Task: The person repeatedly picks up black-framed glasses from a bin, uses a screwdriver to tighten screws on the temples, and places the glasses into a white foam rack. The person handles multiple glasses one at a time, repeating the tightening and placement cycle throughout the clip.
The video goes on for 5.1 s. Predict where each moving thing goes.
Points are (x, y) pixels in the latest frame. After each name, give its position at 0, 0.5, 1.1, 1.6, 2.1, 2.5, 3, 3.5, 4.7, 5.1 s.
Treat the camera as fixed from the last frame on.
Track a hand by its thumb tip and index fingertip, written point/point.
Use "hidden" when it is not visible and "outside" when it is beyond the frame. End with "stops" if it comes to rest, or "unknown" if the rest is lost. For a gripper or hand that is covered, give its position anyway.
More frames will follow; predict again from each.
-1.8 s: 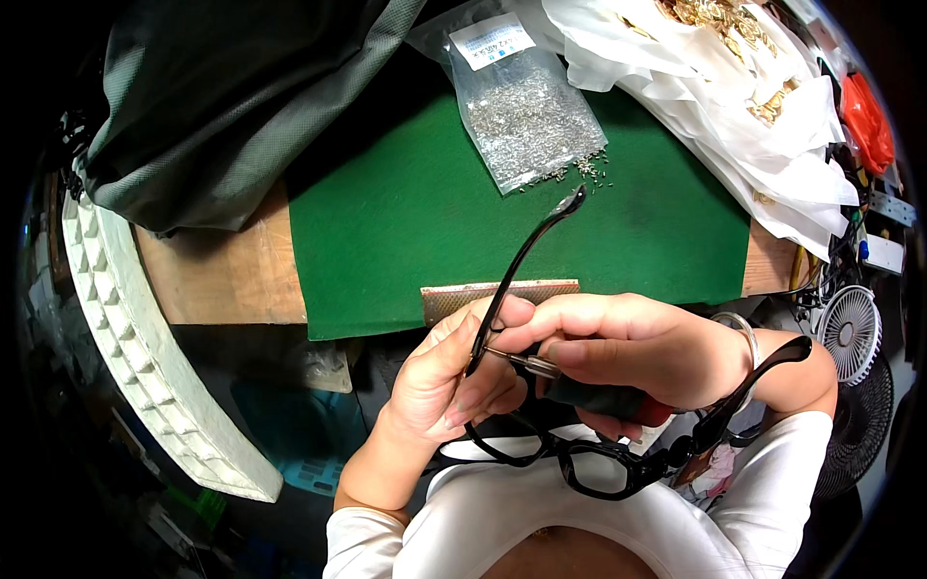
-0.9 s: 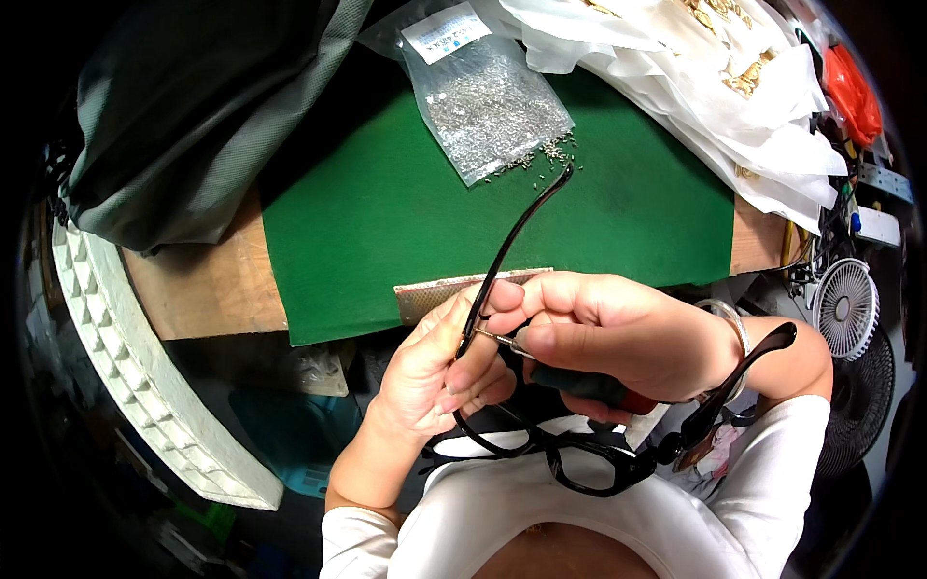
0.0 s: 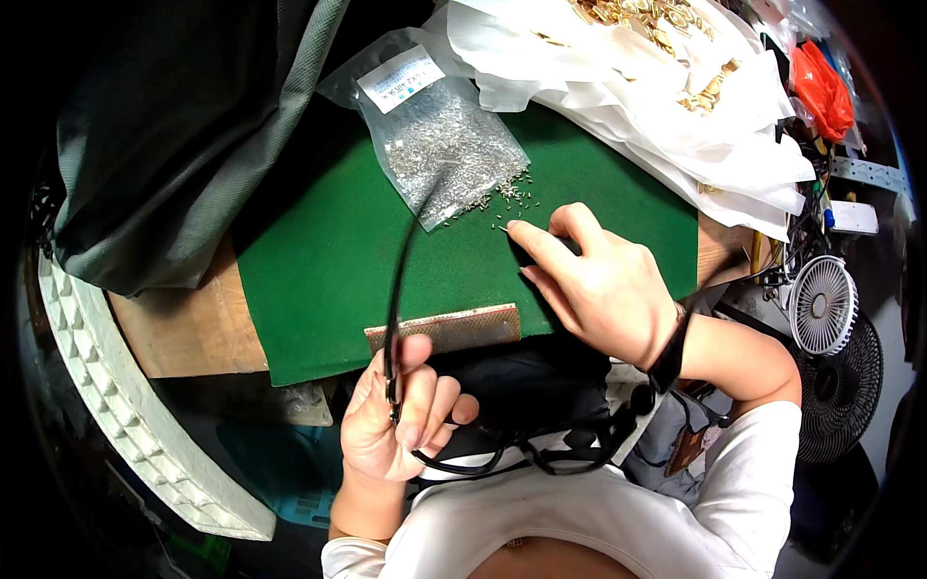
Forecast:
black-framed glasses: (519, 440) (513, 440) (516, 440) (522, 439) (332, 353) (311, 412) (388, 388) (418, 374) (405, 400) (393, 399)
green and red electric screwdriver: (533, 414) (533, 413) (531, 415) (530, 410) (526, 293) (655, 141) (658, 11) (595, 367) (548, 278) (572, 255)
gold temple ornament: hidden hidden hidden hidden hidden hidden hidden (494, 413) (310, 450) (302, 465)
left hand: (366, 370)/(428, 327) (395, 352)/(443, 322) (407, 352)/(455, 325) (410, 337)/(460, 312) (222, 333)/(231, 286) (399, 471)/(316, 448) (457, 445)/(402, 418) (497, 416)/(484, 372) (317, 467)/(299, 390) (262, 459)/(300, 447)
right hand: (542, 270)/(526, 234) (500, 374)/(469, 392) (489, 381)/(472, 379) (487, 373)/(476, 370) (515, 305)/(498, 260) (619, 131)/(634, 129) (645, 14)/(656, 8) (508, 417)/(518, 389) (518, 307)/(514, 227) (547, 277)/(529, 238)

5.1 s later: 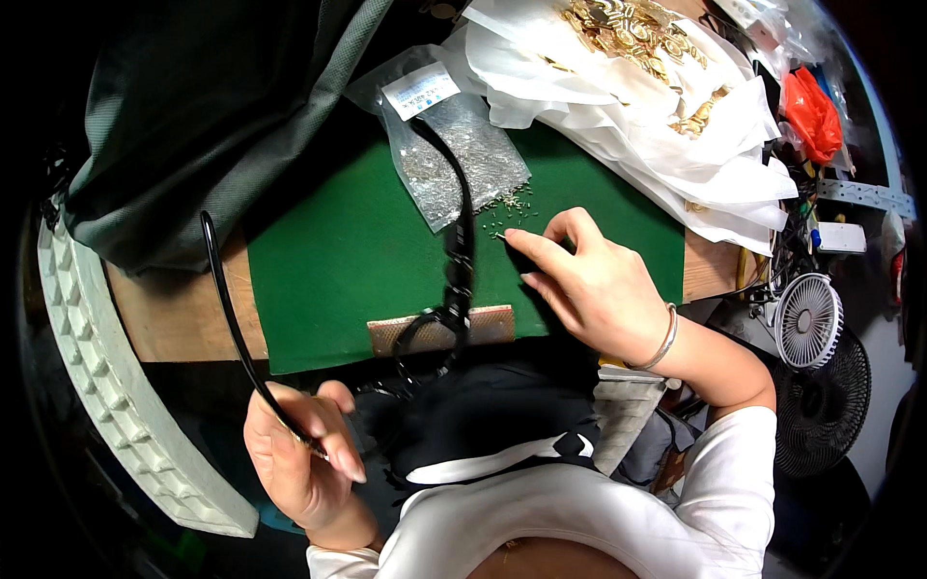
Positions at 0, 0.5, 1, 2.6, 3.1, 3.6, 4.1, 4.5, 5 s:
black-framed glasses: (401, 379) (516, 457) (510, 460) (513, 461) (529, 449) (507, 443) (505, 452) (512, 450) (517, 445)
green and red electric screwdriver: (568, 261) (565, 260) (553, 257) (529, 393) (570, 278) (555, 262) (545, 399) (520, 398) (522, 406)
gold temple ornament: (307, 440) (409, 434) (403, 400) (424, 383) (433, 400) (379, 367) (409, 357) (420, 363) (429, 364)
left hand: (269, 430)/(305, 424) (389, 361)/(430, 392) (380, 338)/(436, 319) (410, 330)/(462, 320) (414, 328)/(446, 373) (371, 361)/(424, 317) (393, 340)/(445, 302) (397, 342)/(449, 318) (408, 342)/(464, 312)
right hand: (544, 281)/(529, 243) (545, 277)/(524, 239) (541, 275)/(515, 244) (491, 360)/(478, 364) (547, 287)/(533, 253) (536, 280)/(515, 246) (510, 357)/(470, 369) (485, 365)/(460, 392) (487, 373)/(475, 371)

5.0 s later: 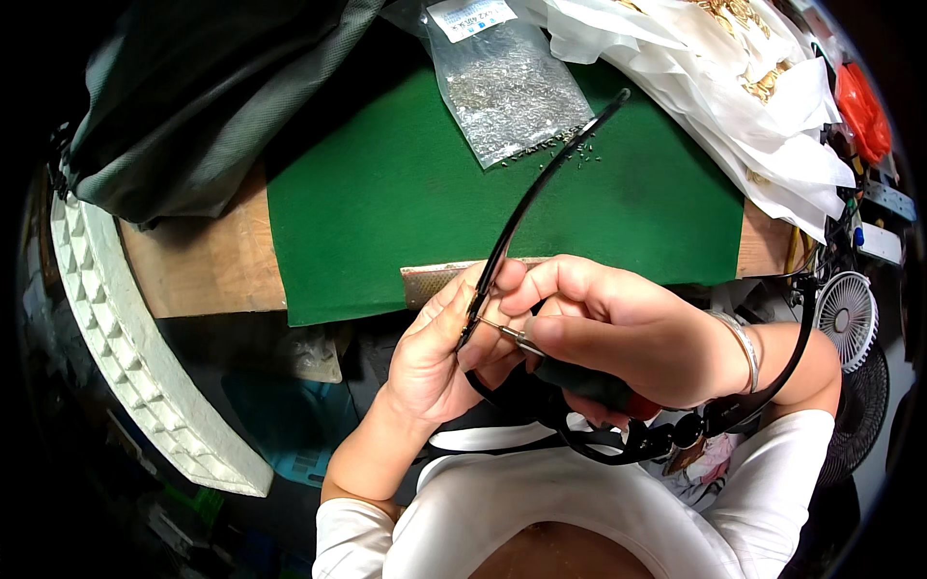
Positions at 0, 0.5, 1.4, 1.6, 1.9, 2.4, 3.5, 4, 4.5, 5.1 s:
black-framed glasses: (558, 417) (530, 345) (259, 283) (249, 284) stops
black-framed glasses: hidden hidden hidden hidden hidden hidden (450, 339) (457, 333) (452, 321) (444, 318)
green and red electric screwdriver: (577, 376) (607, 250) (597, 212) (579, 218) (582, 212) (634, 217) (641, 297) (633, 263) (620, 250) (644, 272)
gold temple ornament: (468, 318) (499, 341) (306, 196) (262, 205) stops
gold temple ornament: hidden hidden hidden hidden hidden hidden (525, 345) (519, 353) (545, 341) (556, 350)
left hand: (447, 292)/(514, 260) (454, 326)/(473, 271) (188, 273)/(166, 255) (138, 289)/(104, 281) unknown
right hand: (542, 335)/(523, 330) (579, 271)/(564, 236) (565, 224)/(561, 205) (557, 229)/(553, 207) (560, 221)/(554, 202) (623, 234)/(615, 193) (546, 354)/(563, 302) (521, 350)/(597, 264) (553, 331)/(569, 275) (579, 354)/(556, 278)

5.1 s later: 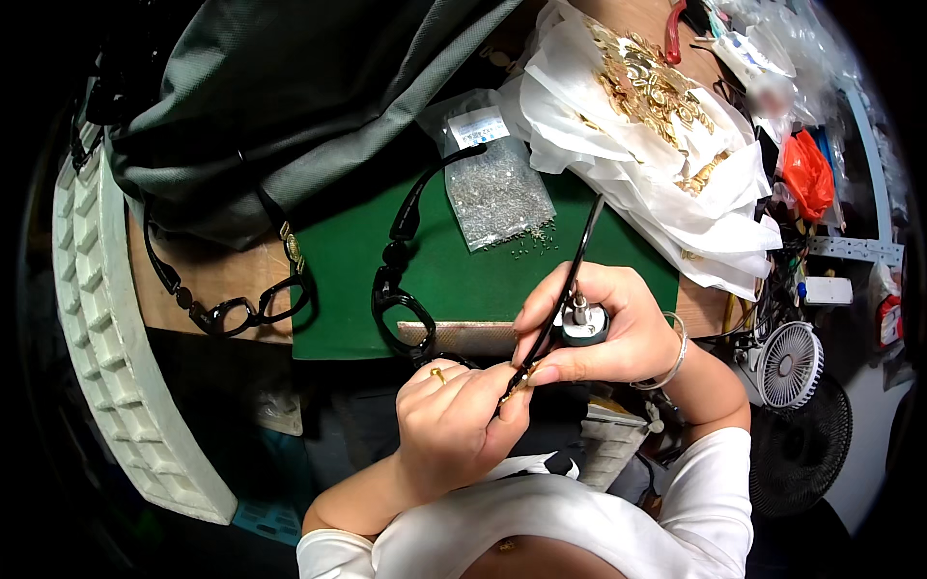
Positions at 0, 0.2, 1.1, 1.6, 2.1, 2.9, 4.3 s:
black-framed glasses: (437, 358) (426, 359) (441, 361) (435, 366) (432, 367) (454, 374) (513, 444)
green and red electric screwdriver: (582, 321) (577, 324) (562, 337) (542, 329) (530, 328) (554, 306) (564, 302)
gold temple ornament: (521, 379) (525, 382) (498, 389) (484, 387) (488, 387) (386, 383) (437, 353)
left hand: (514, 383)/(515, 372) (518, 386)/(515, 372) (506, 389)/(502, 374) (495, 389)/(491, 381) (495, 392)/(491, 388) (403, 413)/(406, 373) (428, 324)/(477, 304)
right hand: (538, 377)/(523, 326) (537, 379)/(529, 343) (515, 388)/(517, 345) (495, 384)/(506, 347) (486, 375)/(500, 356) (523, 330)/(534, 254) (554, 321)/(525, 292)

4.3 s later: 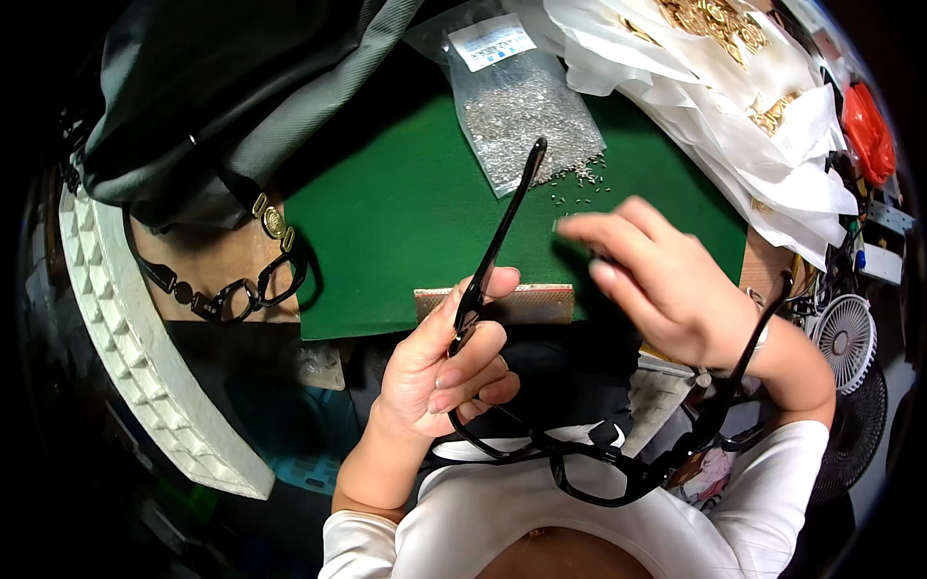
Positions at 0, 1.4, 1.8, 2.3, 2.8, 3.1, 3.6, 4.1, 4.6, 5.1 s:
black-framed glasses: (546, 444) (550, 444) (581, 418) (574, 404) (556, 412) (562, 414) (560, 421) (561, 414) (572, 414) (563, 418)
green and red electric screwdriver: (616, 263) (590, 384) (618, 252) (637, 244) (629, 246) (611, 253) (588, 379) (591, 373) (593, 380) (616, 328)
gold temple ornament: (456, 333) (480, 340) (470, 348) (453, 361) (465, 337) (469, 323) (471, 333) (483, 325) (489, 331) hidden
left hand: (444, 296)/(504, 269) (470, 292)/(529, 283) (449, 263)/(490, 296) (426, 337)/(490, 280) (445, 309)/(505, 280) (452, 298)/(509, 268) (454, 304)/(514, 286) (450, 310)/(515, 284) (460, 312)/(520, 285) (436, 276)/(489, 257)
right hand: (603, 287)/(566, 250) (557, 346)/(528, 355) (588, 269)/(583, 208) (610, 256)/(590, 217) (614, 270)/(590, 224) (614, 267)/(581, 226) (557, 343)/(516, 357) (565, 343)/(516, 340) (558, 335)/(526, 331) (607, 287)/(577, 281)

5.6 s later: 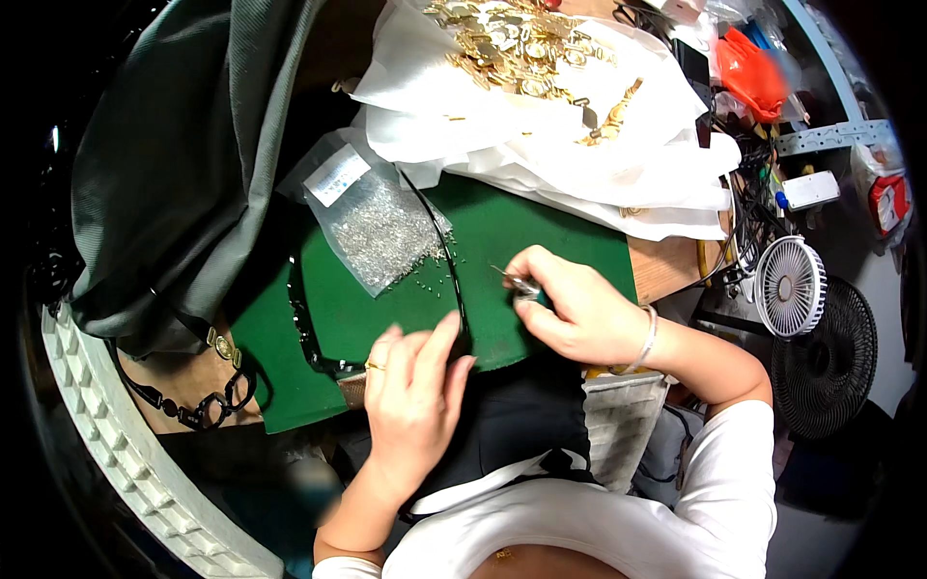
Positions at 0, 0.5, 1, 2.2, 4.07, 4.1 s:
black-framed glasses: (388, 372) (330, 437) (375, 394) (374, 402) (464, 490) (465, 491)
green and red electric screwdriver: (533, 294) (623, 109) (530, 363) (453, 358) (470, 434) (465, 438)
gold temple ornament: hidden hidden (458, 407) (416, 420) (373, 420) (374, 420)
left hand: (456, 372)/(431, 330) (316, 495)/(281, 428) (440, 432)/(422, 402) (432, 423)/(428, 412) (355, 401)/(397, 373) (355, 402)/(398, 375)
right hand: (528, 299)/(525, 275) (599, 118)/(609, 113) (466, 413)/(476, 393) (413, 432)/(403, 386) (443, 417)/(415, 424) (437, 420)/(410, 427)

